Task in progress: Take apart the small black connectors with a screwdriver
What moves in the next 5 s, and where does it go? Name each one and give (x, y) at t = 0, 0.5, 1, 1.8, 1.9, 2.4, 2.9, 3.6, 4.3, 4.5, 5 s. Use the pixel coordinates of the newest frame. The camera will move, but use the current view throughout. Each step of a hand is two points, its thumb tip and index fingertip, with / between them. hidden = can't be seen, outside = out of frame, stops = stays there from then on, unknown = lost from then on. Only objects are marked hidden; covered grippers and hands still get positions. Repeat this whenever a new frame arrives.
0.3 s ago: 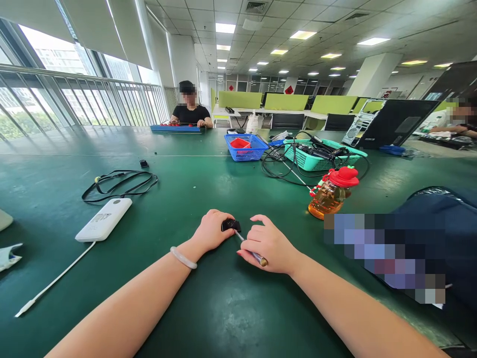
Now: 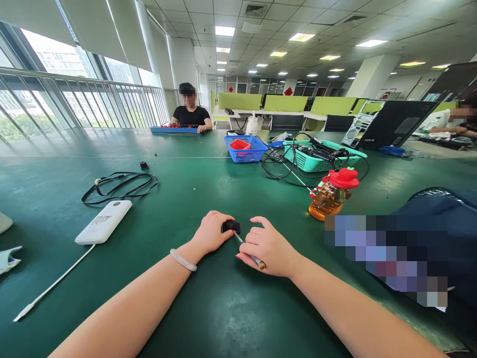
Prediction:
small clear-handled screwdriver: (250, 252) (249, 250) (249, 250) (248, 249) (249, 249) (249, 248) (249, 246) (246, 249) (245, 239) (241, 233) (241, 240)
right hand: (240, 253)/(248, 255) (237, 260)/(245, 255) (239, 253)/(246, 253) (240, 252)/(245, 253) (240, 252)/(245, 253) (241, 249)/(245, 251) (241, 248)/(246, 251) (242, 252)/(242, 251) (244, 238)/(237, 236) (247, 235)/(236, 234) (244, 241)/(229, 237)

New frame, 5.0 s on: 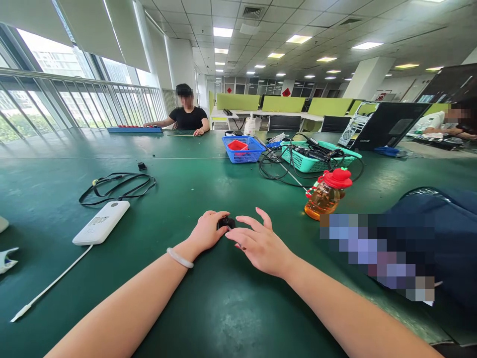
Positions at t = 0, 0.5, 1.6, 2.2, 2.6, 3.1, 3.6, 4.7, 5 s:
small black connector: (226, 223) (225, 223) (221, 219) (217, 213) (217, 213) (217, 213) (218, 214) (225, 223) (225, 223)
small clear-handled screwdriver: (237, 240) (237, 236) (240, 225) (244, 216) (245, 215) (245, 215) (243, 221) (242, 235) (242, 235)
left hand: (225, 227)/(229, 214) (225, 227)/(229, 217) (221, 221)/(223, 213) (222, 216)/(221, 210) (223, 216)/(221, 210) (222, 216)/(221, 209) (223, 217)/(223, 211) (227, 228)/(231, 219) (227, 227)/(230, 217)
right hand: (240, 241)/(226, 237) (239, 239)/(235, 239) (244, 228)/(237, 227) (250, 216)/(247, 214) (252, 214)/(249, 212) (253, 213)/(251, 212) (247, 224)/(244, 220) (243, 236)/(238, 237) (243, 236)/(238, 237)

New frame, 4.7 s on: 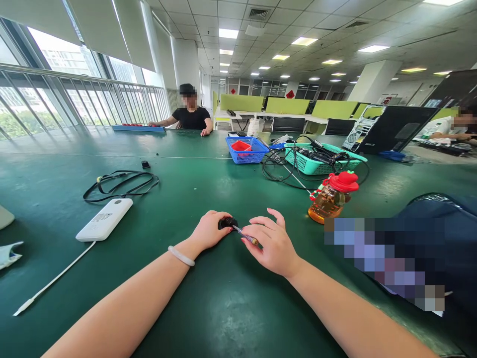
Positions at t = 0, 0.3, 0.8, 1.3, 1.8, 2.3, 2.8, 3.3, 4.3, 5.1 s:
right hand: (246, 236)/(242, 237) (246, 237)/(242, 238) (244, 237)/(242, 237) (244, 238)/(243, 238) (239, 244)/(236, 243) stops

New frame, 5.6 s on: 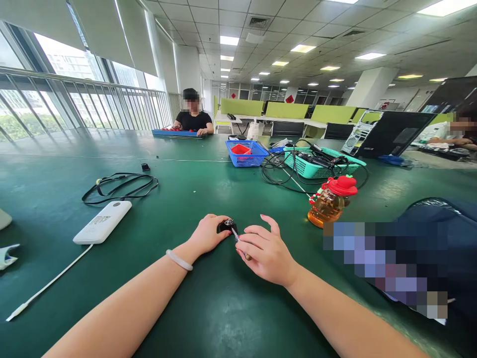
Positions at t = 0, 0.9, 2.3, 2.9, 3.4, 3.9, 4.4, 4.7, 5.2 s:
small black connector: (227, 226) (226, 227) (228, 228) (234, 239) (235, 243) (238, 242) (232, 233) stops
small clear-handled screwdriver: (240, 243) (249, 233) (257, 220) (258, 224) (258, 225) (257, 231) (253, 237) (254, 234) (248, 237)
left hand: (228, 231)/(231, 221) (229, 231)/(232, 222) (230, 232)/(233, 222) (236, 245)/(242, 232) (238, 251)/(244, 238) (238, 247)/(244, 234) (233, 240)/(238, 224) (233, 240)/(238, 225) (236, 246)/(240, 228)
right hand: (240, 247)/(238, 249) (250, 232)/(246, 234) (262, 212)/(264, 214) (262, 212)/(264, 216) (261, 215)/(262, 218) (260, 215)/(261, 220) (254, 234)/(251, 237) (253, 232)/(250, 236) (244, 237)/(246, 238)

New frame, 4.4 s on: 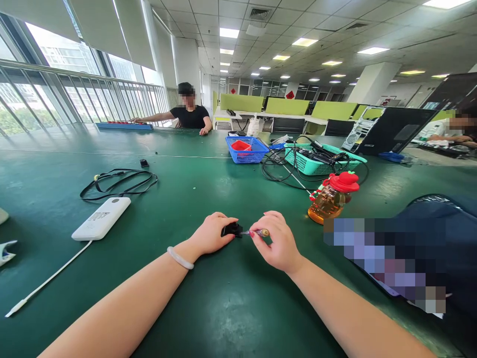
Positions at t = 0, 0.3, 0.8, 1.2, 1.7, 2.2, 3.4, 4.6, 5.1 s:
small black connector: (233, 230) (233, 230) (234, 231) (232, 230) (234, 233) (234, 234) (222, 219) (235, 237) (239, 240)
small clear-handled screwdriver: (255, 233) (255, 230) (250, 234) (247, 237) (257, 221) (254, 230) (300, 217) (272, 218) (270, 220)
left hand: (234, 236)/(238, 220) (234, 237)/(238, 221) (237, 242)/(241, 224) (237, 239)/(240, 223) (236, 239)/(240, 224) (236, 239)/(240, 225) (226, 221)/(227, 211) (242, 242)/(248, 227) (245, 250)/(247, 241)
right hand: (256, 231)/(253, 234) (254, 229)/(251, 233) (246, 233)/(247, 234) (244, 236)/(244, 236) (257, 216)/(257, 221) (254, 229)/(252, 230) (297, 198)/(297, 204) (270, 210)/(267, 212) (268, 213)/(265, 213)

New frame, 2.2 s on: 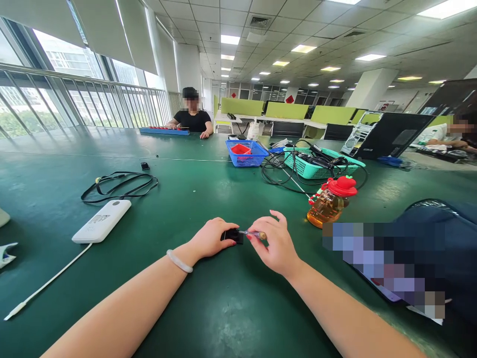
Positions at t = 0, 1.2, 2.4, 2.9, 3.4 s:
small black connector: (233, 237) (222, 222) (235, 240) (239, 243) (162, 270)
small clear-handled screwdriver: (253, 234) (299, 221) (271, 221) stops
left hand: (235, 243)/(239, 228) (226, 224)/(227, 214) (241, 246)/(247, 230) (245, 254)/(246, 244) (166, 272)/(172, 264)
right hand: (253, 232)/(251, 234) (296, 202)/(296, 208) (269, 213)/(266, 215) (267, 216)/(264, 216) (266, 216)/(263, 220)

